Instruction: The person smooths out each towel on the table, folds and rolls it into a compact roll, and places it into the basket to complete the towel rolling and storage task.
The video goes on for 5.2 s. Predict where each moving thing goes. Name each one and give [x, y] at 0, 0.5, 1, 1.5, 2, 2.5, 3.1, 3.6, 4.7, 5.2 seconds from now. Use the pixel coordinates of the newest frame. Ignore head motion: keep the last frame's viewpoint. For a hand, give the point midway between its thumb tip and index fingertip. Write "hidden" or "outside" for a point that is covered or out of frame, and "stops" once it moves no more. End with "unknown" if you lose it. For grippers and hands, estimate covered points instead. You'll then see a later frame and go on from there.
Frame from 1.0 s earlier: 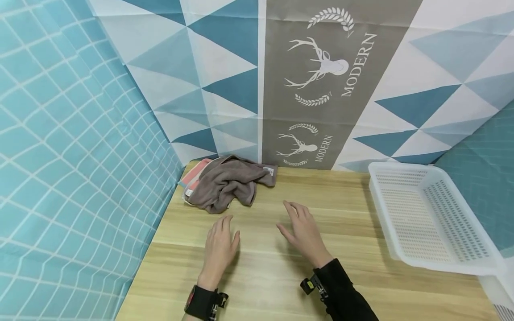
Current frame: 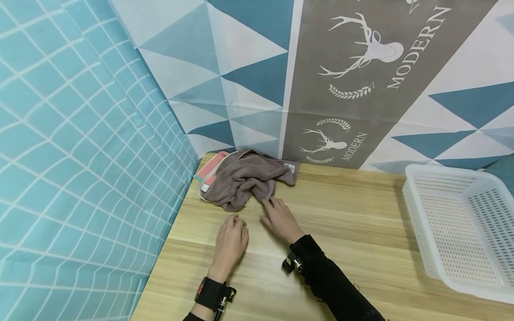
gray-brown towel: [246, 177] [246, 178] [247, 183] [250, 182] [258, 182] [260, 195] [244, 221] [239, 231] [242, 215] [242, 215]
left hand: [241, 230] [243, 218] [256, 216] [248, 208] [235, 202] [232, 209] [219, 254] [198, 251] unknown
right hand: [257, 209] [258, 208] [255, 214] [251, 217] [263, 211] [281, 204] [261, 213] [258, 213] [331, 191] [354, 189]

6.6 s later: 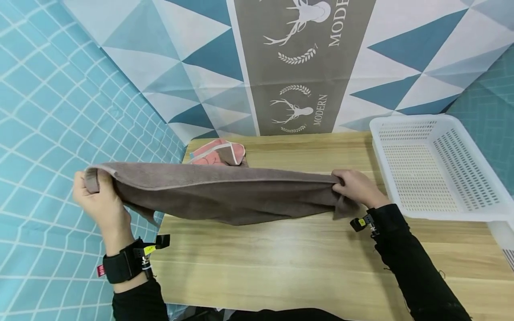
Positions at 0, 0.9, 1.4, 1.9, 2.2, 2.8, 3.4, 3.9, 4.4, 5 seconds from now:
gray-brown towel: [229, 193] [243, 192] [246, 201] [252, 224] [266, 217] [269, 203] stops
right hand: [335, 185] [367, 163] [385, 169] [393, 186] [372, 168] [356, 147] [332, 181] [358, 198] [363, 204] [367, 202]

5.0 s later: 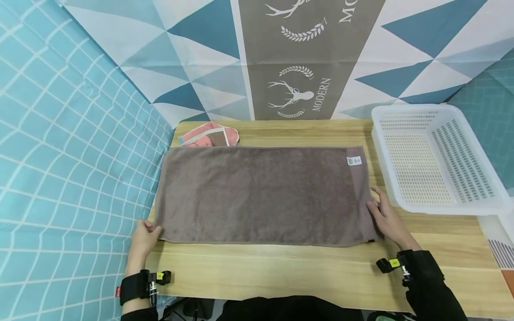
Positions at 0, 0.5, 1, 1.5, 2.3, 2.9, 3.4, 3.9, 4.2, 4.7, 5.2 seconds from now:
gray-brown towel: [264, 195] [264, 196] [265, 195] [264, 194] [269, 206] [267, 208] [264, 210] [263, 212] [263, 212] [263, 208] [262, 206]
left hand: [148, 229] [147, 228] [150, 229] [135, 225] [120, 235] [114, 245] [119, 235] [129, 218] [133, 207] [140, 197] [147, 186]
right hand: [367, 195] [366, 220] [363, 224] [374, 231] [386, 235] [383, 225] [379, 211] [378, 207] [373, 203] [370, 195] [365, 190]

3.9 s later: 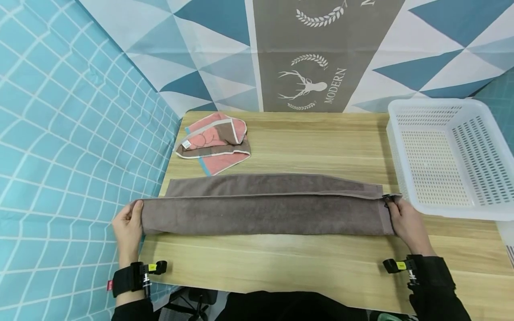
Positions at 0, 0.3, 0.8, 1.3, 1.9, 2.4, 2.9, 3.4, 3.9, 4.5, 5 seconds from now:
gray-brown towel: [269, 207] [269, 207] [269, 203] [269, 200] [273, 199] [273, 199] [273, 199] [273, 199] [274, 199] [277, 198] [270, 205]
left hand: [134, 209] [139, 198] [146, 188] [152, 177] [194, 189] [187, 192] [172, 198] [162, 205] [160, 207] [230, 164] [322, 167]
right hand: [390, 208] [385, 203] [382, 194] [377, 189] [335, 184] [346, 187] [354, 187] [357, 189] [375, 203] [398, 212] [401, 210]

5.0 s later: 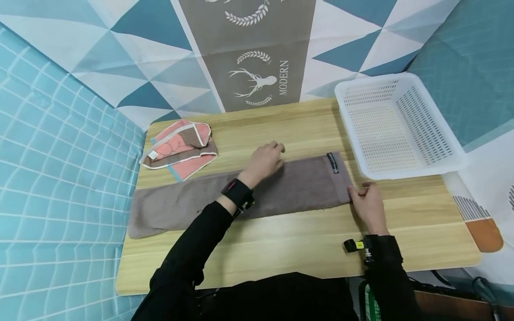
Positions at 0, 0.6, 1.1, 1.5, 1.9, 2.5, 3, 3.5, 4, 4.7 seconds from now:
gray-brown towel: [244, 201] [239, 196] [236, 197] [233, 197] [233, 197] [232, 197] [233, 198] [231, 196] [224, 199] [225, 200]
left hand: [279, 156] [332, 172] [335, 165] [321, 167] [317, 155] [312, 161] [319, 163] [314, 162] [303, 161] [306, 173]
right hand: [355, 185] [344, 188] [333, 186] [322, 196] [321, 199] [326, 195] [323, 199] [316, 198] [298, 204] [307, 195]

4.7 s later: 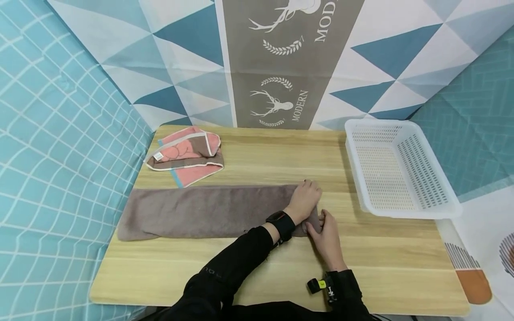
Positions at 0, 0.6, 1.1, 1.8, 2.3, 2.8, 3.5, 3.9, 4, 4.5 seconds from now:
gray-brown towel: [225, 211] [226, 211] [231, 211] [235, 208] [232, 205] [231, 205] [270, 225] stops
left hand: [312, 196] [313, 204] [318, 193] [313, 185] [307, 187] [305, 190] [316, 186] [315, 181] [315, 181] [302, 188]
right hand: [311, 218] [316, 218] [312, 214] [313, 208] [309, 209] [311, 212] [314, 211] [317, 205] [316, 205] [306, 207]

